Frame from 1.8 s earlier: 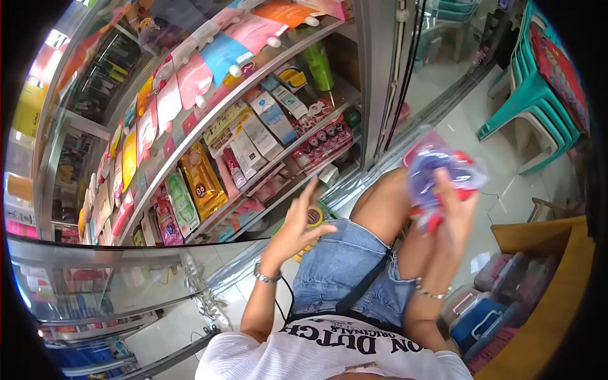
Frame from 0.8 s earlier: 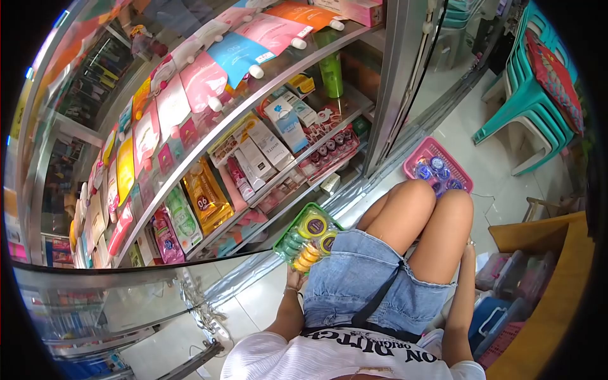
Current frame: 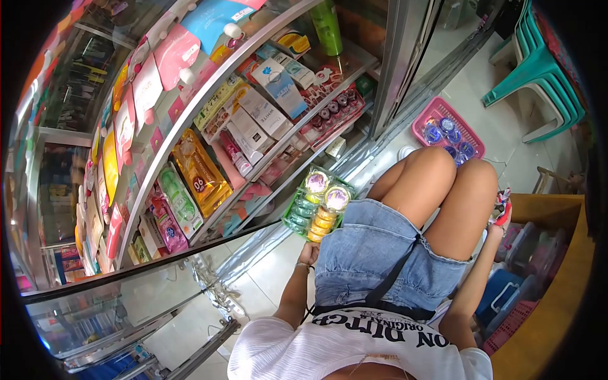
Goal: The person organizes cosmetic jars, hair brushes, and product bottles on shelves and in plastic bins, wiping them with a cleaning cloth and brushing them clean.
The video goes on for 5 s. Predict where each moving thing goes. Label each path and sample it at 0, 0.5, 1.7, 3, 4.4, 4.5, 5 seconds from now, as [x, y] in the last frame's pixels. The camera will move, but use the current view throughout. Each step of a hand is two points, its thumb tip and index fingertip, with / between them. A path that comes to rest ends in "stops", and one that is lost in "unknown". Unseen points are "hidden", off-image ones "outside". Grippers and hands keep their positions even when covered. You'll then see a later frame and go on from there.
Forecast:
green plastic basket of jars: [317, 206] [314, 210] [321, 208] [458, 186] [420, 153] stops
red and white cleaning cloth: [502, 209] [510, 213] [380, 196] [545, 175] [506, 177] stops
yellow jar with purple label: [336, 199] [340, 201] [350, 211] [502, 189] [463, 198] [463, 198] [467, 193]
left hand: [319, 246]/[321, 240] [310, 248]/[308, 234] [303, 251]/[305, 234] [387, 257]/[401, 246] [341, 194]/[338, 163] [339, 198]/[336, 163] [335, 196]/[333, 166]
right hand: [507, 201]/[505, 190] [517, 206]/[512, 195] [366, 195]/[368, 195] [532, 175]/[527, 159] [494, 175]/[492, 164] stops

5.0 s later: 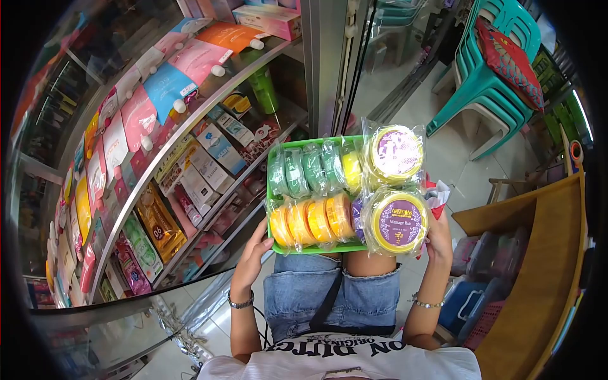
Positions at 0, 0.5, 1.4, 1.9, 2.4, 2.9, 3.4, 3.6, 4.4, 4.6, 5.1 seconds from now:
green plastic basket of jars: [340, 195] [342, 195] [347, 193] [347, 193] [347, 193] [347, 193] [344, 198] [344, 204] [341, 211] [342, 211] [342, 204]
red and white cleaning cloth: [435, 199] [441, 213] [457, 239] [475, 261] [418, 261] [444, 269] [427, 244] [427, 254] [431, 255] [435, 255] [484, 287]
yellow jar with purple label: [399, 222] [399, 221] [403, 221] [386, 225] [386, 289] [481, 234] [445, 204] [443, 217] [443, 215] [448, 217] [458, 292]
left hand: [271, 239]/[269, 214] [274, 241]/[262, 209] [394, 254]/[383, 189] [380, 260]/[359, 191] [368, 319]/[361, 263] [239, 224]/[234, 192] [262, 201]/[276, 183] [261, 207]/[273, 187] [265, 212]/[274, 189] [263, 210]/[268, 182] [356, 329]/[367, 289]
right hand: [421, 204]/[420, 191] [438, 205]/[436, 196] [467, 227]/[468, 217] [497, 252]/[492, 232] [422, 303]/[404, 246] [481, 256]/[467, 220] [447, 213]/[434, 201] [450, 226]/[437, 211] [453, 222]/[438, 210] [460, 224]/[447, 212] [472, 306]/[482, 262]

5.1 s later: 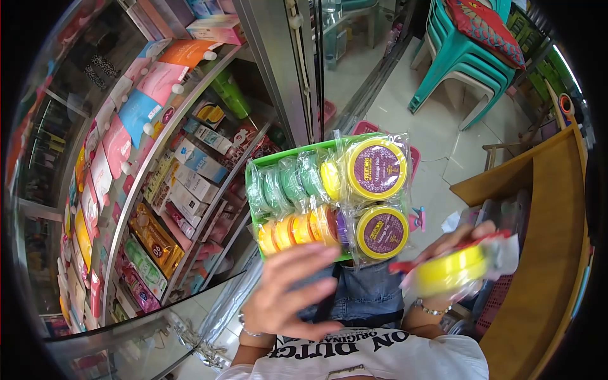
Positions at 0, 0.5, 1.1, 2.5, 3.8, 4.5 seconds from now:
red and white cleaning cloth: [480, 261] [443, 261] [454, 259] [259, 300] hidden hidden
yellow jar with purple label: [450, 271] [370, 277] [356, 281] [396, 187] [397, 189] [400, 177]
left hand: [342, 321]/[336, 279] [373, 309]/[340, 294] [284, 303]/[258, 252] [227, 277]/[252, 283] unknown
right hand: [468, 284]/[473, 234] [433, 298]/[435, 257] [443, 296]/[481, 216] [404, 178]/[400, 177] [398, 176]/[402, 173] [399, 168]/[407, 167]

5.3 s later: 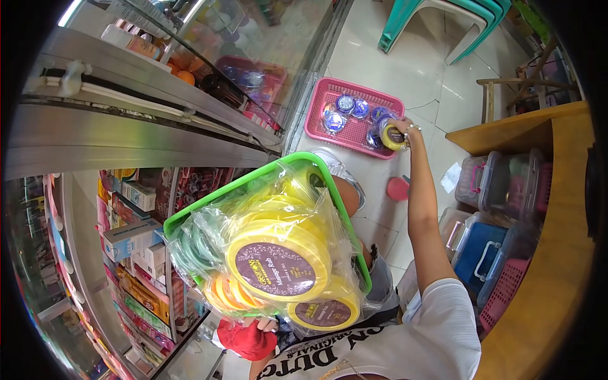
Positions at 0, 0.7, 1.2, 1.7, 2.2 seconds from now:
yellow jar with purple label: [393, 135] [391, 147] [384, 151] [390, 146] [389, 135]
right hand: [386, 125]/[393, 123] [388, 145]/[380, 132] [375, 143]/[390, 127] [387, 147]/[374, 122] [379, 122]/[383, 114]

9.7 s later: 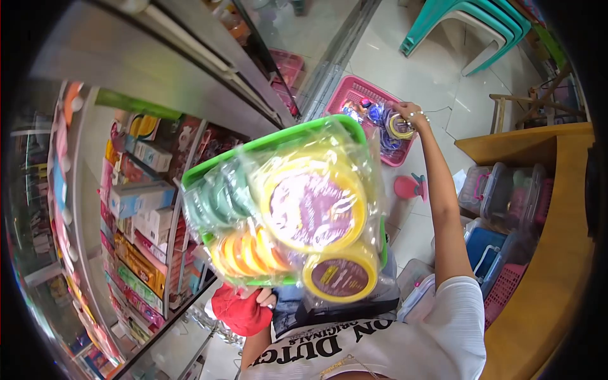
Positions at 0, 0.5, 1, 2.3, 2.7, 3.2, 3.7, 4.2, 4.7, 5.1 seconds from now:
red and white cleaning cloth: [241, 309] [203, 328] [211, 306] [171, 368] outside outside [495, 218] [387, 207] [390, 214] [412, 223]
yellow jar with purple label: [400, 125] [435, 134] outside hidden [190, 363] outside [475, 178] [404, 199] [384, 205] [415, 204]
left hand: [235, 284]/[239, 288] [179, 310]/[200, 300] [177, 326]/[172, 297] [239, 376]/[138, 332] [260, 374]/[159, 343] outside outside/[141, 344] [251, 328]/[217, 310] [299, 312]/[266, 283] [327, 291]/[286, 253]
right hand: [390, 106]/[395, 108] [448, 135]/[438, 128] outside/[289, 367] outside/[170, 371] outside/[139, 364] outside [495, 207]/[483, 167] [387, 192]/[385, 197] [390, 203]/[386, 210] [425, 205]/[406, 204]

